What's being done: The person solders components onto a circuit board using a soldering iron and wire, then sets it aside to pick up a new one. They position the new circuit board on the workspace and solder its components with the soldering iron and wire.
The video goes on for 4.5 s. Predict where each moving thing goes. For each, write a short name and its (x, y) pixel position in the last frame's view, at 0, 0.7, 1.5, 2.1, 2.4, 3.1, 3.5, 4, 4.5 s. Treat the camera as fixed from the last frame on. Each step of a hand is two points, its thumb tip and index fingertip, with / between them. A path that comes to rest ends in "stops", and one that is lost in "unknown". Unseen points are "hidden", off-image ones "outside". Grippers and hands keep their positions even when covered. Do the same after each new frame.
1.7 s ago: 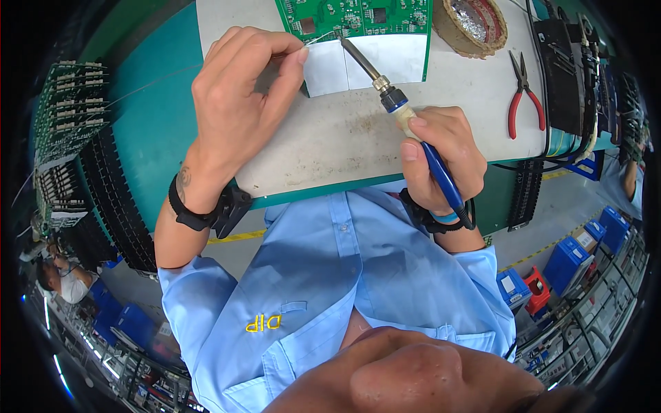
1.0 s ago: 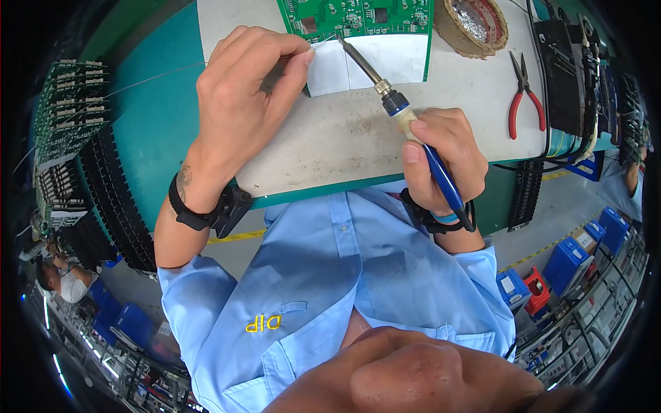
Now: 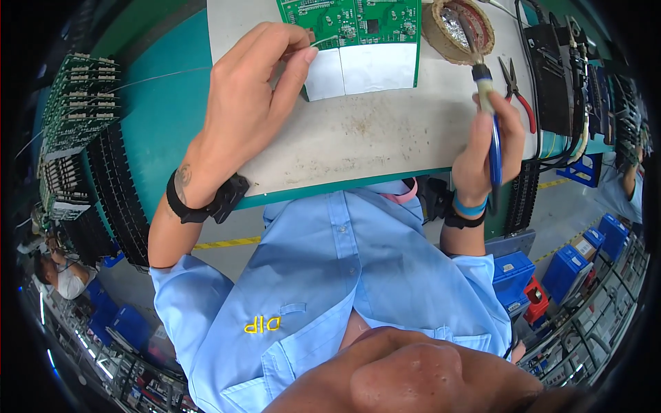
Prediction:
blue-handled soldering iron: (485, 93) (406, 116) (403, 115) (404, 118) (409, 121) (450, 107) (430, 125) (426, 115) (423, 107)
thin silver solder wire: (176, 72) (183, 77) (183, 78) (184, 75) (185, 75) (183, 56) stops
left hand: (310, 53)/(304, 48) (306, 63)/(307, 60) (308, 63)/(307, 59) (308, 63)/(311, 58) (307, 66)/(310, 59) (311, 38)/(306, 34) (316, 52)/(320, 50) (307, 54)/(307, 51) (305, 55)/(303, 52)
right hand: (476, 110)/(484, 91) (409, 139)/(414, 119) (404, 138)/(411, 118) (410, 142)/(413, 121) (412, 141)/(419, 121) (461, 138)/(464, 107) (438, 149)/(443, 128) (432, 145)/(441, 123) (423, 134)/(441, 116)

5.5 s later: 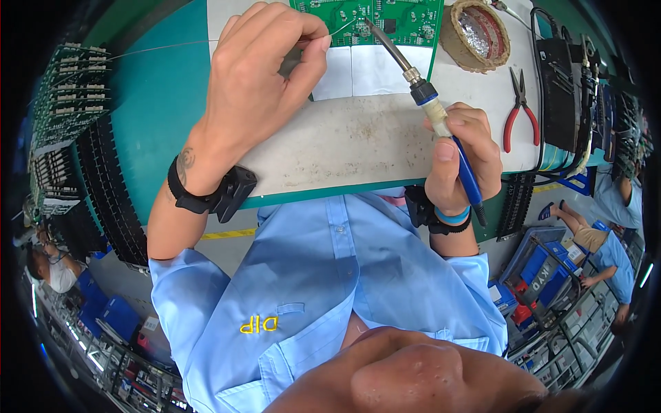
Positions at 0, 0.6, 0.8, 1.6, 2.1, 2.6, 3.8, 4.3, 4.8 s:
blue-handled soldering iron: (434, 109) (438, 105) (440, 104) (434, 127) (431, 125) (431, 128) (435, 128) (446, 136) (481, 116)
thin silver solder wire: (186, 43) (185, 41) (183, 40) (196, 38) (198, 38) (198, 39) (205, 37) (202, 41) (202, 47)
left hand: (319, 40)/(318, 36) (320, 32)/(322, 29) (319, 29)/(323, 26) (326, 53)/(334, 51) (334, 54)/(340, 50) (336, 56)/(343, 51) (344, 54)/(356, 50) (341, 49)/(345, 45) (362, 48)/(362, 42)
right hand: (438, 139)/(453, 116) (436, 139)/(454, 117) (440, 135)/(455, 114) (434, 152)/(448, 135) (428, 148)/(444, 135) (428, 151)/(445, 137) (436, 153)/(449, 135) (452, 159)/(463, 140) (481, 145)/(494, 125)

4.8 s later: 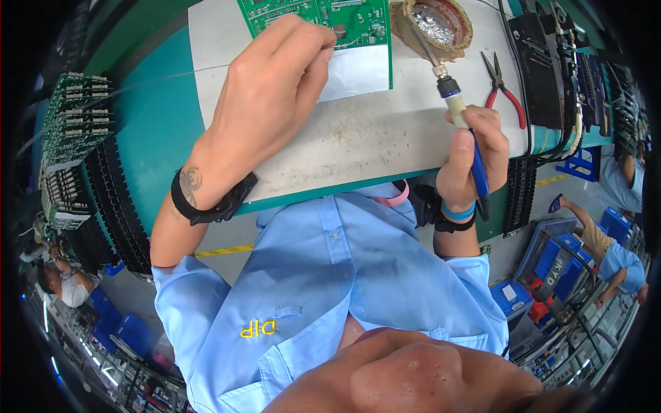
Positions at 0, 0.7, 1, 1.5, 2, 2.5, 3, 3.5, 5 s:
blue-handled soldering iron: (455, 104) (418, 117) (417, 116) (415, 117) (416, 122) (424, 120) (420, 118) (420, 118) (425, 115)
thin silver solder wire: (186, 72) (189, 62) (189, 61) (193, 58) (193, 57) (195, 56) (196, 52) (197, 53) (201, 46)
left hand: (327, 56)/(323, 50) (312, 62)/(315, 59) (313, 63)/(316, 59) (316, 63)/(319, 59) (317, 64)/(320, 60) (319, 62)/(323, 58) (321, 58)/(328, 54) (320, 59)/(329, 55) (332, 53)/(334, 51)
right hand: (459, 133)/(469, 111) (416, 140)/(432, 123) (413, 140)/(429, 123) (410, 141)/(427, 124) (413, 143)/(428, 127) (422, 142)/(437, 126) stops

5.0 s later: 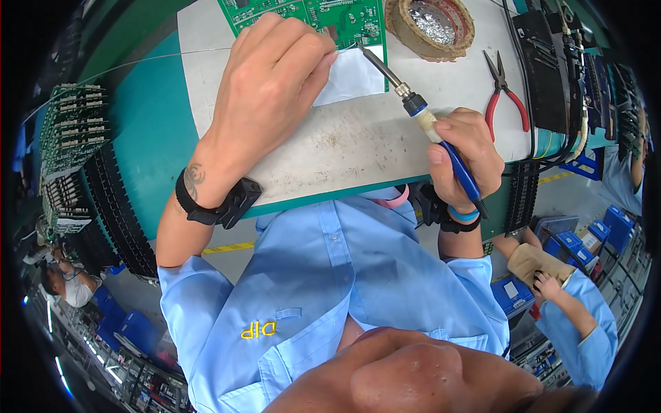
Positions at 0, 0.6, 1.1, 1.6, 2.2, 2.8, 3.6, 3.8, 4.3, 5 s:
blue-handled soldering iron: (426, 118) (425, 118) (438, 123) (460, 109) (436, 110) (438, 107) (433, 98) stops
thin silver solder wire: (190, 53) (191, 52) (184, 67) (186, 46) (186, 62) (187, 52) (185, 48) (186, 43) stops
left hand: (327, 54)/(329, 52) (331, 55)/(332, 50) (324, 55)/(323, 50) (326, 34)/(325, 29) (319, 50)/(321, 44) (324, 40)/(326, 38) (329, 30)/(331, 27) (334, 25)/(338, 23) (332, 24)/(337, 22) (337, 23)/(342, 19)
right hand: (422, 143)/(437, 125) (421, 142)/(436, 125) (442, 142)/(454, 126) (455, 137)/(474, 117) (431, 141)/(450, 123) (442, 140)/(452, 118) (424, 135)/(445, 111) (421, 135)/(444, 110) (419, 134)/(440, 109) (426, 132)/(445, 105)

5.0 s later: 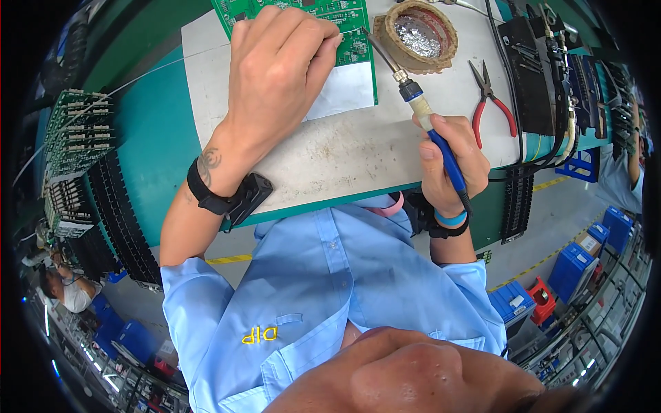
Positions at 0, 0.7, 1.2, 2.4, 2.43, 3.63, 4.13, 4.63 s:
blue-handled soldering iron: (420, 106) (423, 104) (456, 107) (424, 106) stops
thin silver solder wire: (190, 56) (180, 61) (176, 60) (183, 51) (183, 51) (183, 51) (181, 48) hidden
left hand: (330, 40)/(335, 37) (334, 42)/(333, 40) (334, 41)/(331, 39) (345, 38)/(348, 35) stops
right hand: (415, 142)/(432, 115) (425, 134)/(437, 110) (448, 133)/(460, 112) (430, 131)/(436, 110) stops

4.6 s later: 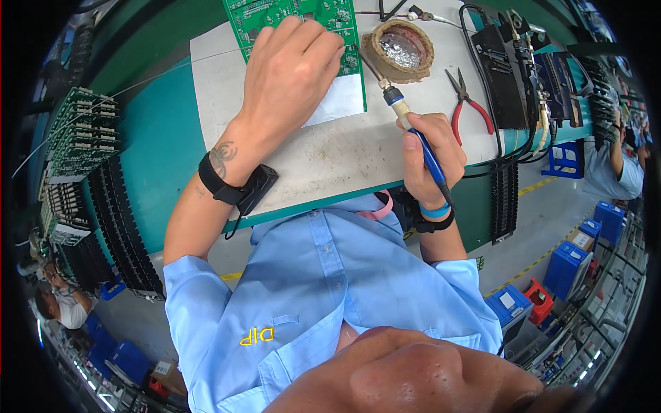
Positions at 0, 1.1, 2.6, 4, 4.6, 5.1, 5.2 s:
blue-handled soldering iron: (402, 109) (404, 114) (446, 106) (383, 115) (351, 104) (333, 106) (333, 106)
thin silver solder wire: hidden (171, 93) hidden (159, 91) (152, 90) stops
right hand: (409, 132)/(413, 113) (404, 138)/(409, 120) (445, 134)/(452, 111) (398, 139)/(395, 108) (360, 139)/(356, 110) (345, 138)/(339, 108) (344, 138)/(338, 108)

